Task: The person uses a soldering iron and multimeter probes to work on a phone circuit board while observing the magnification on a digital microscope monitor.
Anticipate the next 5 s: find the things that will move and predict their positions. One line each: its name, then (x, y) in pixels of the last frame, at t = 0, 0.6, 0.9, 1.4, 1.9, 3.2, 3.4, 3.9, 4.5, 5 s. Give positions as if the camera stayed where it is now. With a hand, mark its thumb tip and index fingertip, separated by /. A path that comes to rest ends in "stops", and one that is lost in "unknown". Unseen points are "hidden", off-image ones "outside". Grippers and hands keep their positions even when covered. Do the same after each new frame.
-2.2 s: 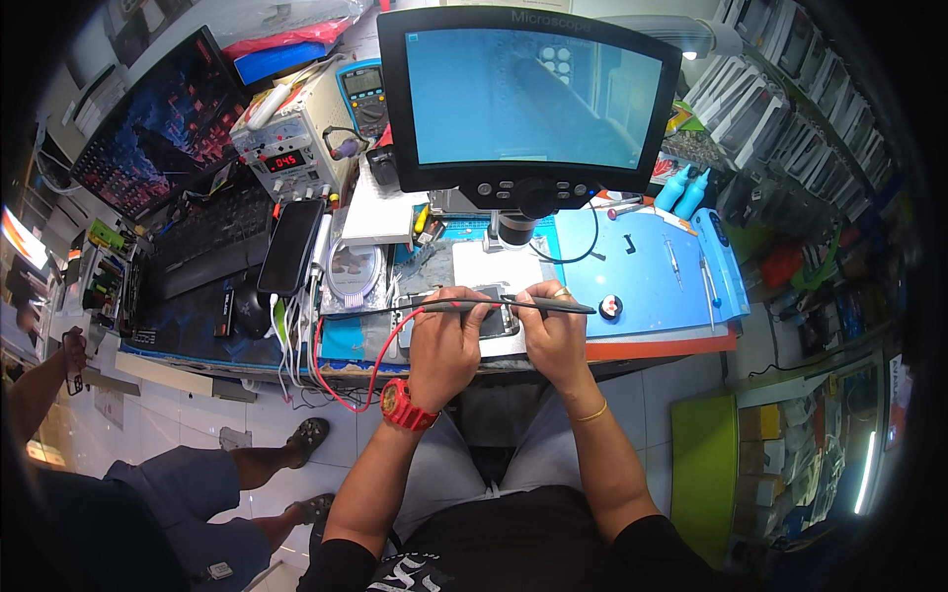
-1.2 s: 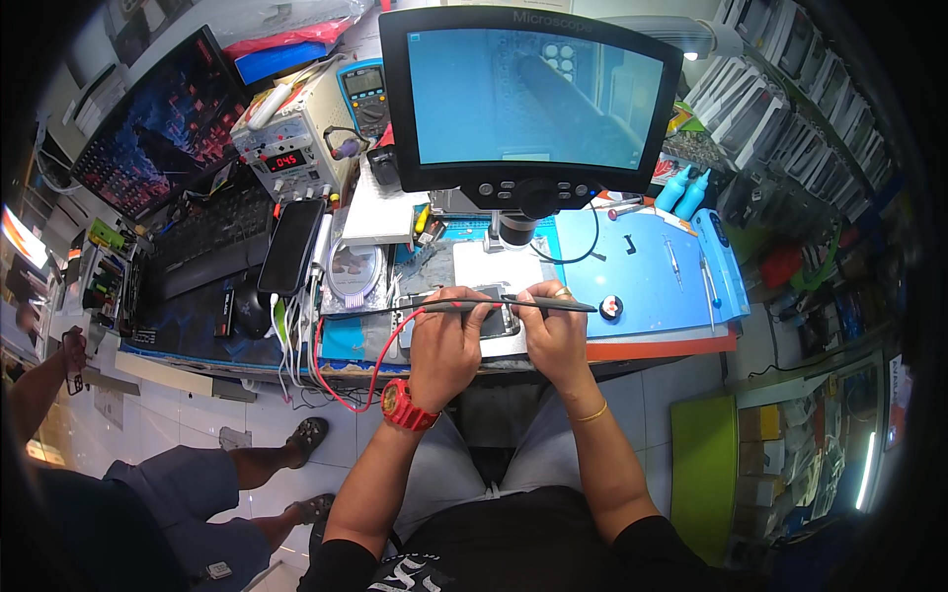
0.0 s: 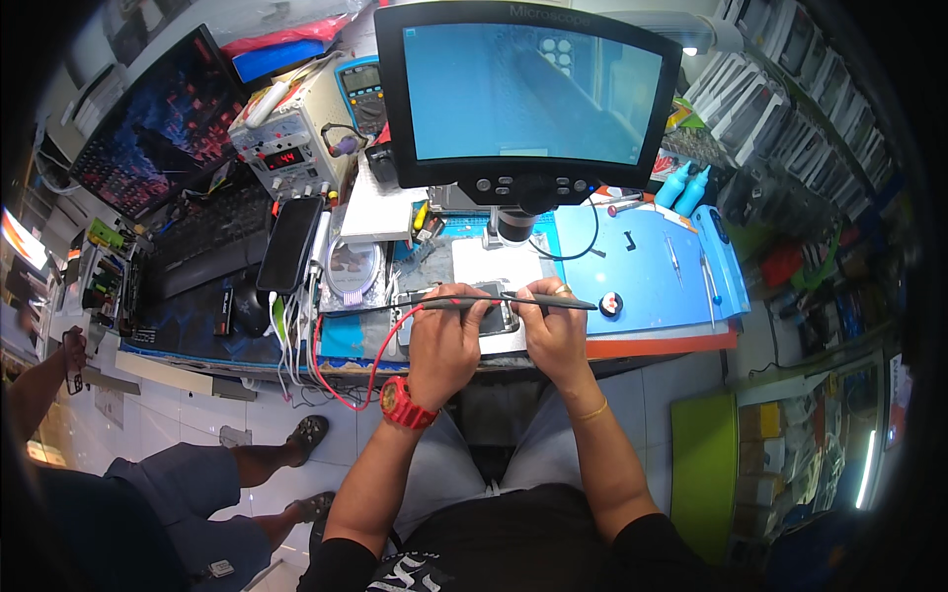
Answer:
red multimeter probe: (455, 303) (456, 302) (455, 302) (458, 302) (459, 301) (455, 286) stops
phone screen assembly with flex circuit: (484, 318) (484, 318) (484, 318) (484, 318) (484, 318) (484, 300) stops
left hand: (482, 304)/(480, 305) (482, 304)/(484, 301) (483, 303)/(484, 302) (484, 304)/(487, 302) (486, 305)/(487, 299) (480, 290)/(479, 287) stops

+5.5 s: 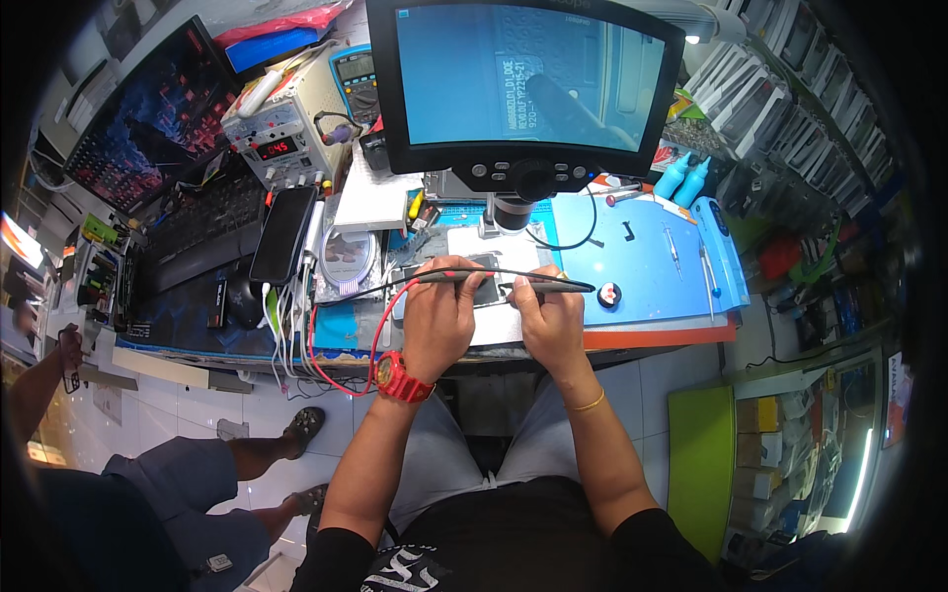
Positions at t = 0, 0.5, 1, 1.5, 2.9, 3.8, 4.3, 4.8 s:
red multimeter probe: (452, 275) (452, 276) (452, 276) (451, 276) (382, 373) (329, 445) hidden hidden
black multimeter probe: (552, 287) (553, 287) (553, 287) (552, 287) (509, 388) (347, 443) hidden hidden
phone screen assembly with flex circuit: (481, 290) (481, 290) (481, 290) (481, 290) (481, 290) (481, 290) (481, 290) (455, 279)
left hand: (476, 276)/(475, 274) (479, 277)/(476, 275) (478, 278)/(475, 275) (476, 276)/(475, 274) (402, 370)/(409, 362) (342, 434)/(344, 435) (354, 441)/(347, 441) (482, 341)/(469, 305)
right hand: (517, 281)/(521, 288) (517, 284)/(522, 289) (517, 284)/(521, 290) (517, 283)/(522, 290) (485, 369)/(496, 354) (352, 451)/(349, 440) (388, 462)/(386, 446) (500, 437)/(498, 420)

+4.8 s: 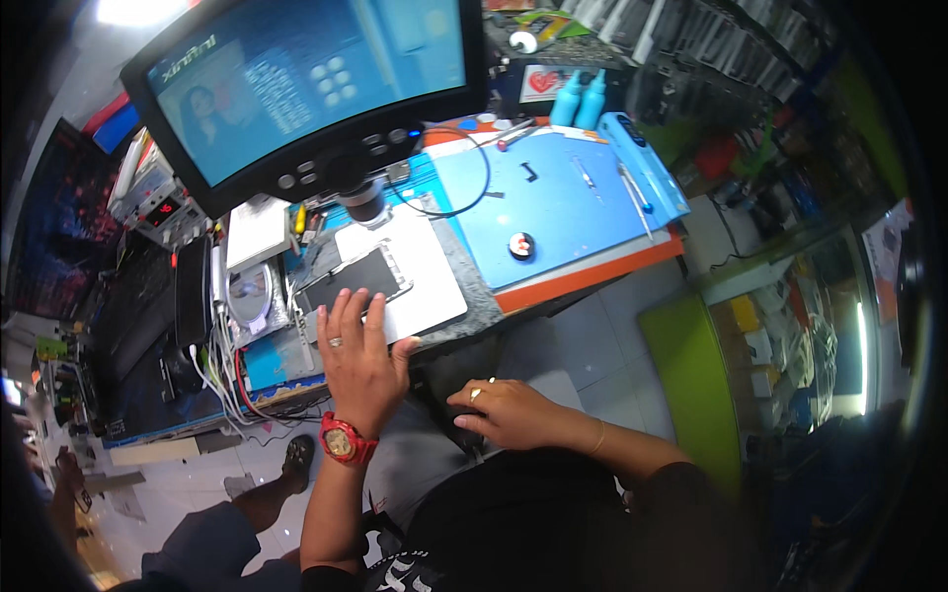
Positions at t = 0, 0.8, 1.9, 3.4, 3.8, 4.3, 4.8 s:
phone screen assembly with flex circuit: (353, 284) (352, 289) (347, 296) (347, 307) (346, 306) (346, 308) hidden
thin metal precision knife: (587, 176) (587, 176) (494, 236) (436, 232) stops
right hand: (459, 423)/(454, 405) (522, 260)/(528, 240) (500, 217)/(528, 166) (443, 219)/(461, 197) stops

